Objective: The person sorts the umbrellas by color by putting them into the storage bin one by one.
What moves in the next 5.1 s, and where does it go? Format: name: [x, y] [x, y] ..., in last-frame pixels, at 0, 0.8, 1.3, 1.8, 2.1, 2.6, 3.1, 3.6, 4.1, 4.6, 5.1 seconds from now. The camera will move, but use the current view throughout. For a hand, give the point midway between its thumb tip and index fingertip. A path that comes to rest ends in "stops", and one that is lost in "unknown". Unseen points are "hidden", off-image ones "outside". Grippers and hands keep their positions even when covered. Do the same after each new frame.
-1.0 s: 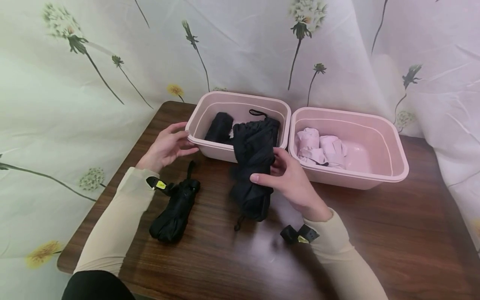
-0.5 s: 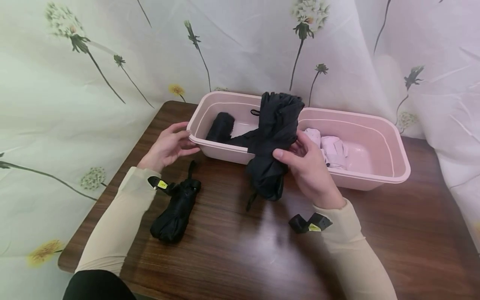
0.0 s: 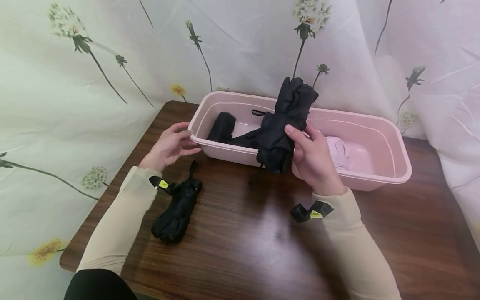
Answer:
black folded umbrella: [286, 125] [271, 114] [265, 115] [263, 117] [243, 129] stops
black folded umbrella: [179, 210] [179, 210] [179, 210] [179, 210] [179, 210] [179, 210] [179, 210] [179, 210] [179, 210] [179, 210] [191, 217]
right hand: [277, 122] [271, 114] [269, 115] [266, 116] [266, 118] [262, 120] [253, 124] [217, 163] [181, 209] [171, 210] [178, 213]

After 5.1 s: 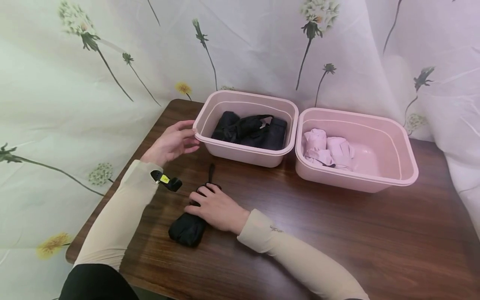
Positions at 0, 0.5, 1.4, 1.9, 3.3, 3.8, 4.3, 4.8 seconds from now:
black folded umbrella: [195, 215] [205, 222] [210, 222] [214, 214] [271, 145] [290, 125] [297, 110] [292, 108]
right hand: [182, 211] [191, 216] [201, 216] [207, 212] [253, 154] [278, 127] [288, 108] [282, 108]

